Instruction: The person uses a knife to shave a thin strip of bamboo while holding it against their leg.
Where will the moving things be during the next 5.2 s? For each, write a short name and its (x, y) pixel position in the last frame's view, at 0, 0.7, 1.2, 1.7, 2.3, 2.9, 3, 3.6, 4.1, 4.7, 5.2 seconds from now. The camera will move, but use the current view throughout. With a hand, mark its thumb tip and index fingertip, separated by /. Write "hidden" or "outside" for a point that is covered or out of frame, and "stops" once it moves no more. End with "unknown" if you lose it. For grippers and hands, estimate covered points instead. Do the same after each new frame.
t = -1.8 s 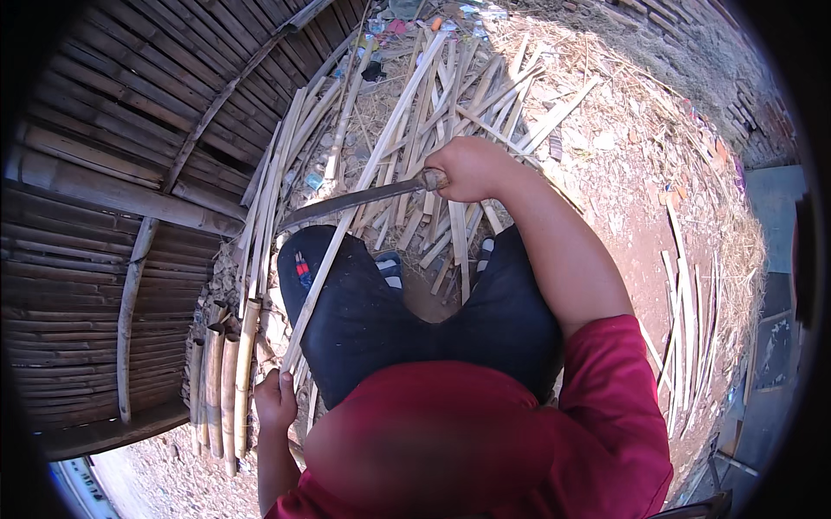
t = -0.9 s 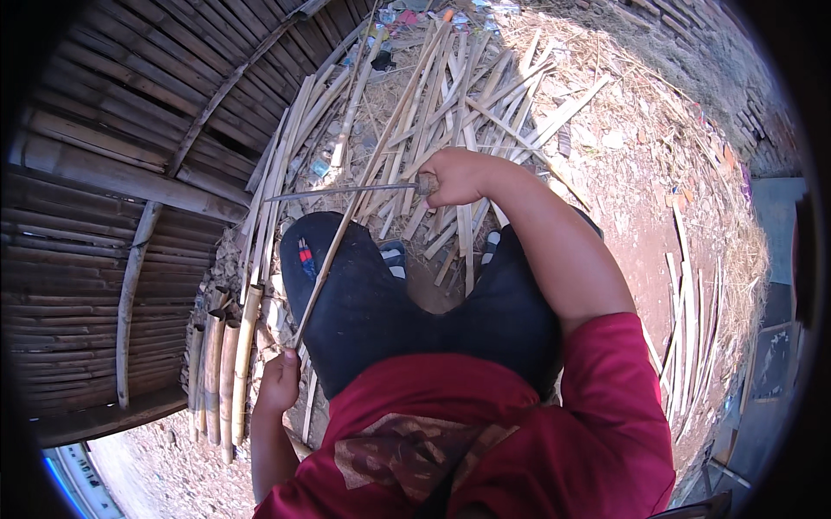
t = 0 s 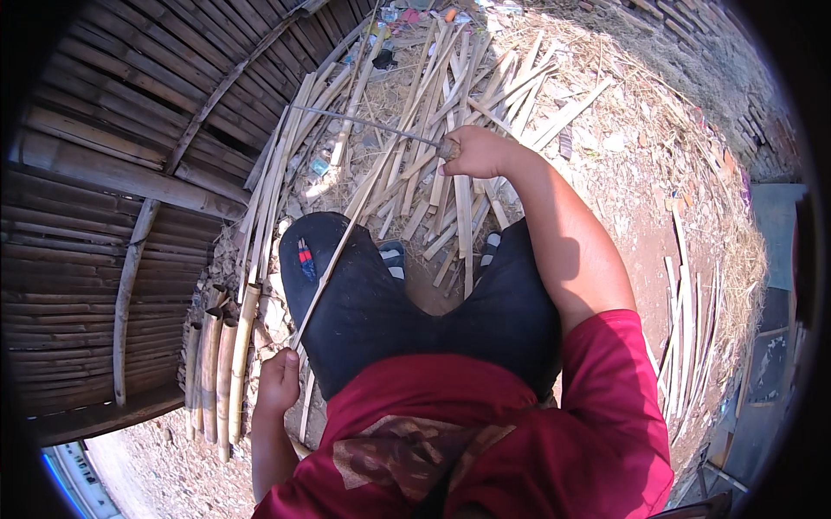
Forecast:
long knife with wooden handle: (383, 127) (358, 216) (357, 229) (409, 79) (585, 29) (604, 46) (593, 45) (554, 48) (563, 79) (550, 93) (568, 94)
thin bamboo strip: (367, 188) (371, 184) (371, 190) (347, 161) (406, 92) (502, 115) (502, 105) stops
wide pale bamboo strip: hidden hidden hidden hidden hidden hidden hidden (271, 191) (271, 191) (277, 182) (281, 170)
left hand: (293, 350)/(290, 373) (297, 352)/(294, 371) (299, 353)/(295, 371) (288, 339)/(291, 359) (428, 80)/(427, 115) (367, 118)/(361, 120) (331, 129)/(331, 131) (286, 267)/(285, 275) (287, 256)/(273, 257) (276, 266)/(260, 268) (278, 264)/(269, 263)
right hand: (443, 175)/(445, 158) (431, 217)/(424, 195) (430, 218)/(427, 201) (469, 127)/(482, 111) (552, 81)/(562, 88) (569, 87)/(578, 92) (565, 87)/(572, 91) (545, 81)/(551, 89) (558, 100)/(560, 107) (543, 107)/(548, 112) (555, 117)/(563, 121)

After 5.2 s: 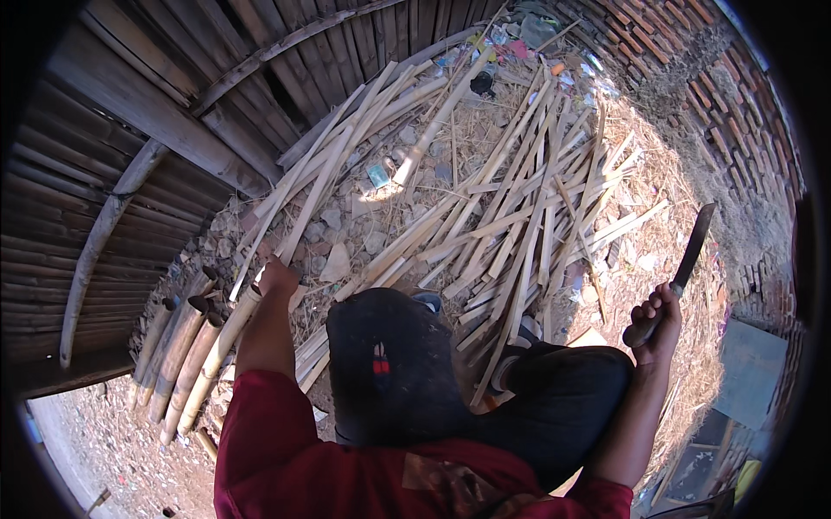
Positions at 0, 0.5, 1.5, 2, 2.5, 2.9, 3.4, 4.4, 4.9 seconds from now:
long knife with wooden handle: (683, 272) (676, 252) (503, 316) (532, 237) (581, 194) (518, 253) (513, 246) (455, 329) (461, 302)
wide pale bamboo strip: (331, 162) (330, 152) (486, 257) (495, 277) (501, 276) (487, 279) (485, 281) (480, 270) (481, 265)
left hand: (288, 268)/(275, 261) (278, 303)/(270, 313) (341, 441)/(327, 441) (331, 431)/(310, 427) (337, 432)/(321, 427) (333, 429)/(323, 430) (337, 426)/(321, 426) (329, 423)/(321, 421) (327, 424)/(321, 424)
right hand: (665, 284)/(665, 288) (639, 298)/(644, 290) (559, 327)/(560, 305) (571, 288)/(572, 262) (586, 266)/(588, 249) (564, 302)/(562, 269) (557, 298)/(555, 266) (531, 326)/(522, 300) (533, 305)/(531, 279)

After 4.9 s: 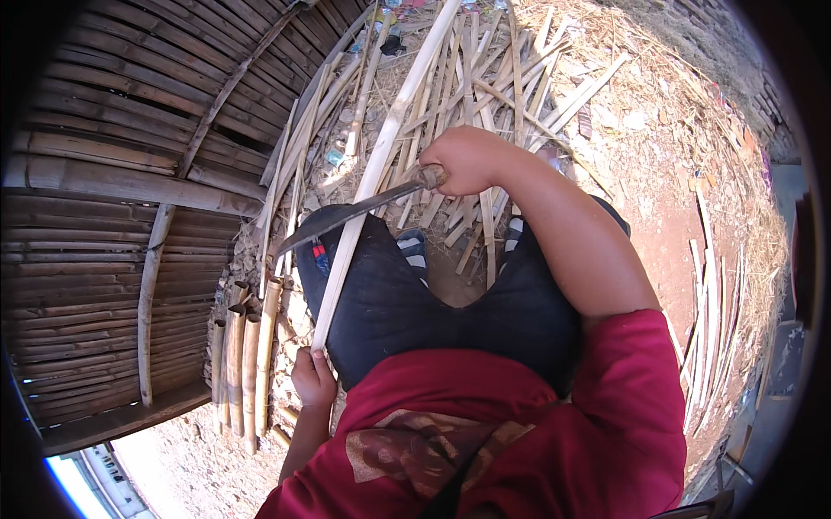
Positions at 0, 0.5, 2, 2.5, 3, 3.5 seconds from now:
long knife with wooden handle: (370, 204) (396, 121) (584, 23) (579, 41) (576, 39) (531, 3)
wide pale bamboo strip: (375, 169) (386, 160) (457, 136) (457, 103) (459, 101) (478, 62)
left hand: (317, 350)/(318, 356) (313, 350)/(314, 360) (322, 261)/(331, 229) (319, 234)/(293, 192) (314, 246)/(289, 197) (370, 242)/(337, 206)
right hand: (443, 183)/(436, 162) (463, 146)/(464, 123) (533, 42)/(537, 47) (543, 39)/(545, 51) (536, 41)/(538, 52) (464, 60)/(475, 65)

